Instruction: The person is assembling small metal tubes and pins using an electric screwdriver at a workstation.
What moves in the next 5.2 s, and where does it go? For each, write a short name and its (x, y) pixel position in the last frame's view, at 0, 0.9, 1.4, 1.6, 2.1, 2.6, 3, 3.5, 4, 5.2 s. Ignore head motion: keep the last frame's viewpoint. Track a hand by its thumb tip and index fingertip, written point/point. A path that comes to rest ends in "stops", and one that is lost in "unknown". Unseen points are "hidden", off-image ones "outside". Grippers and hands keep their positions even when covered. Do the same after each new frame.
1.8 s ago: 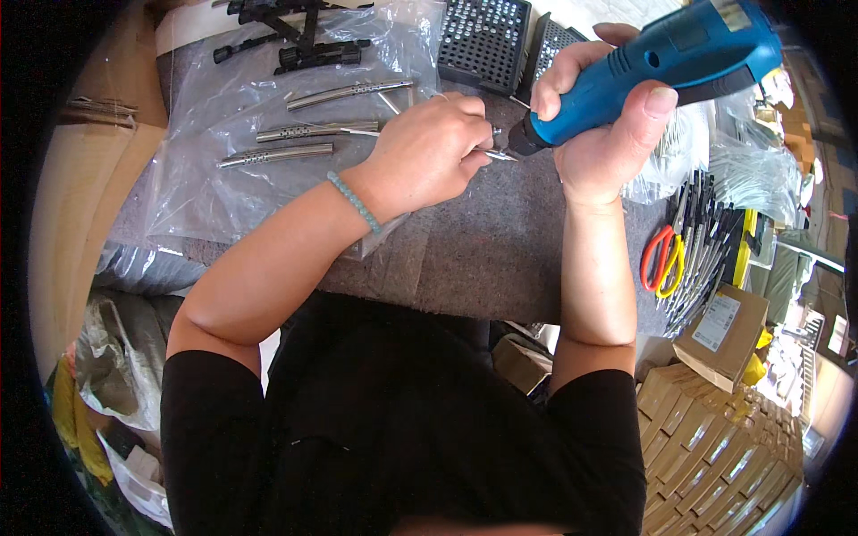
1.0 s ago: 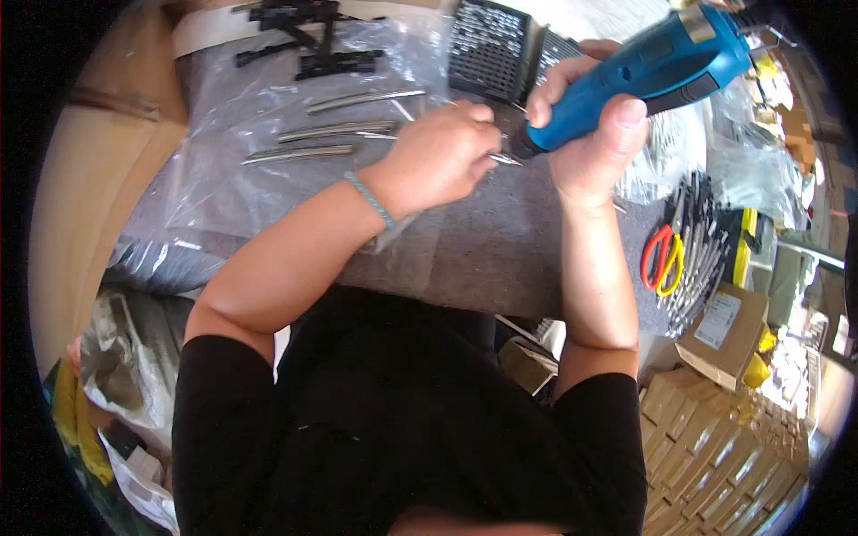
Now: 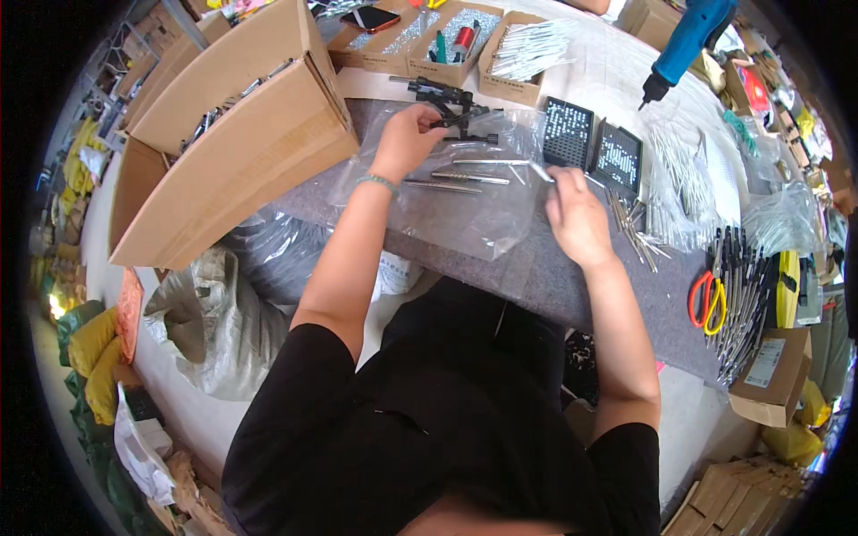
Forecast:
perforated silver metal tube: (543, 174) (542, 240) (556, 241) (561, 235) (567, 231) (566, 230) (559, 227) (553, 221) stops
black plastic forked piece: (440, 123) (492, 168) (502, 177) (507, 175) (533, 196) (536, 194) (540, 192) (534, 184) (532, 183) (521, 171)
left hand: (444, 132)/(436, 120) (495, 176)/(509, 177) (509, 182)/(522, 192) (518, 183)/(534, 186) (550, 225)/(561, 221) (551, 217)/(557, 217) (545, 209)/(559, 213) (538, 202)/(556, 207) (534, 199)/(553, 206) (531, 194)/(549, 194)
right hand: (549, 197)/(551, 178) (541, 256)/(544, 248) (557, 256)/(554, 234) (563, 250)/(559, 229) (564, 243)/(568, 222) (563, 242)/(570, 228) (558, 235)/(554, 230) (552, 226)/(547, 218) (550, 222)/(536, 219) (552, 230)/(561, 228)

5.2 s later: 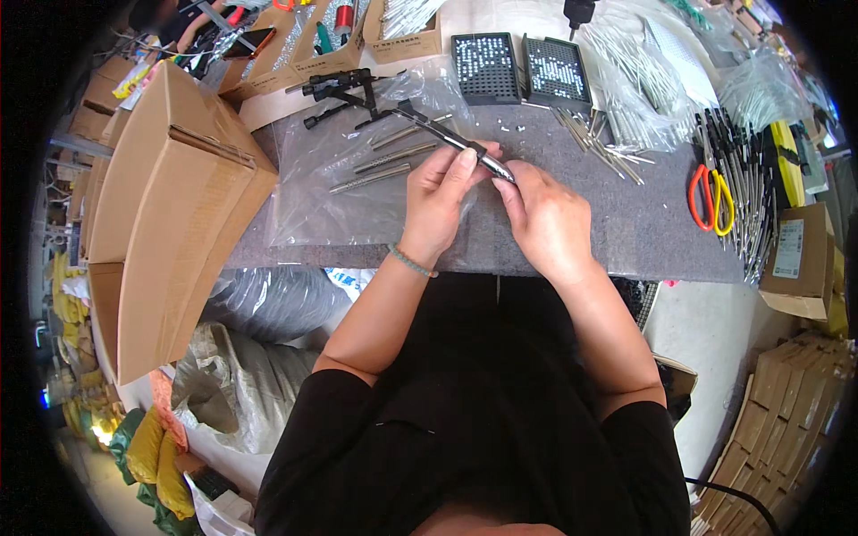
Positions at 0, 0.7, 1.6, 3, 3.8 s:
perforated silver metal tube: (499, 170) (763, 190) hidden hidden hidden
black plastic forked piece: (442, 131) (761, 157) hidden hidden hidden
bunch of black plastic pieces: (343, 94) (343, 94) (348, 84) (380, 93) (380, 93)
perforated silver metal tube: (405, 133) (405, 133) (405, 133) (431, 85) (495, 96)
left hand: (463, 152)/(485, 143) (478, 195)/(487, 163) (353, 121)/(360, 109) (412, 98)/(418, 79) (505, 104)/(521, 108)
right hand: (502, 183)/(513, 176) (757, 198)/(769, 191) (675, 172)/(676, 145) (549, 141)/(548, 119) (644, 95)/(655, 89)

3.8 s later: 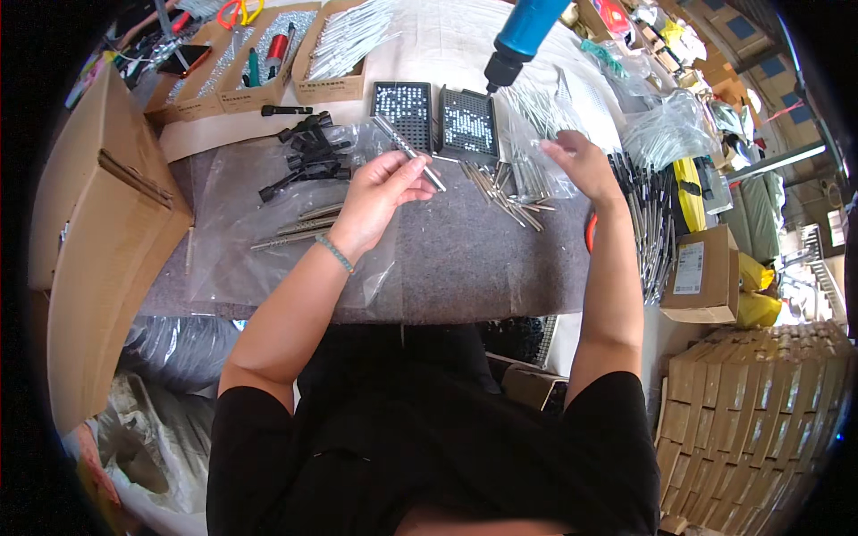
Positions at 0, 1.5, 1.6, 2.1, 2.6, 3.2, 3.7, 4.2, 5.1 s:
perforated silver metal tube: (409, 153) (419, 157) (420, 157) (404, 146) (369, 137) (343, 132) (341, 130) (402, 154) (416, 167)
pair of thin silver rods: hidden (562, 88) (565, 87) (473, 155) (415, 155) (412, 158) (404, 160) (360, 134) (342, 132)
left hand: (416, 159)/(430, 162) (424, 165)/(435, 169) (425, 165)/(437, 169) (427, 166)/(441, 158) (405, 145)/(415, 143) (343, 126)/(354, 120) (346, 123)/(366, 119) (406, 149)/(414, 147) (433, 174)/(441, 168)
right hand: (548, 147)/(559, 139) (546, 118)/(546, 116) (554, 116)/(554, 116) (498, 178)/(486, 185) (438, 180)/(433, 176) (444, 182)/(442, 172) (434, 183)/(435, 175) (431, 192)/(437, 157) (434, 184)/(440, 174)

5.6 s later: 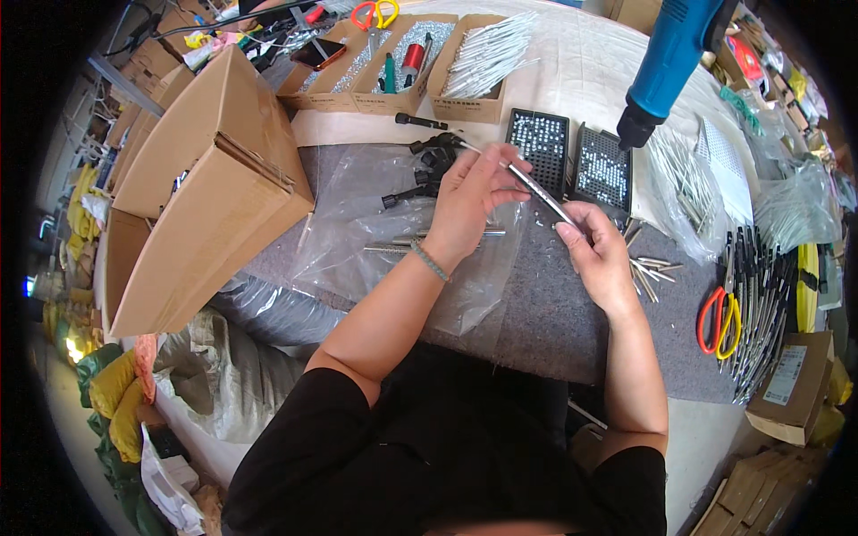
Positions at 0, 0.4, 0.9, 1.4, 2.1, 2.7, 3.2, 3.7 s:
perforated silver metal tube: (539, 192) (538, 199) (531, 186) (539, 188) (531, 189) (524, 191) (551, 212) (550, 224)
pair of thin silver rods: (472, 147) (478, 150) (449, 141) (462, 144) (461, 152) (452, 166) (452, 182) (449, 213)
left hand: (488, 150)/(510, 150) (514, 163)/(538, 165) (512, 174)/(525, 167) (485, 147)/(502, 141) (529, 190)/(545, 180) (535, 200)/(549, 186) (545, 215)/(551, 202) (543, 233)/(547, 219)
right hand: (559, 228)/(562, 220) (555, 231)/(556, 216) (562, 235)/(575, 194) (570, 222)/(566, 212) (561, 222)/(562, 209) (567, 225)/(569, 207) (568, 219)/(561, 220) (564, 235)/(564, 226)

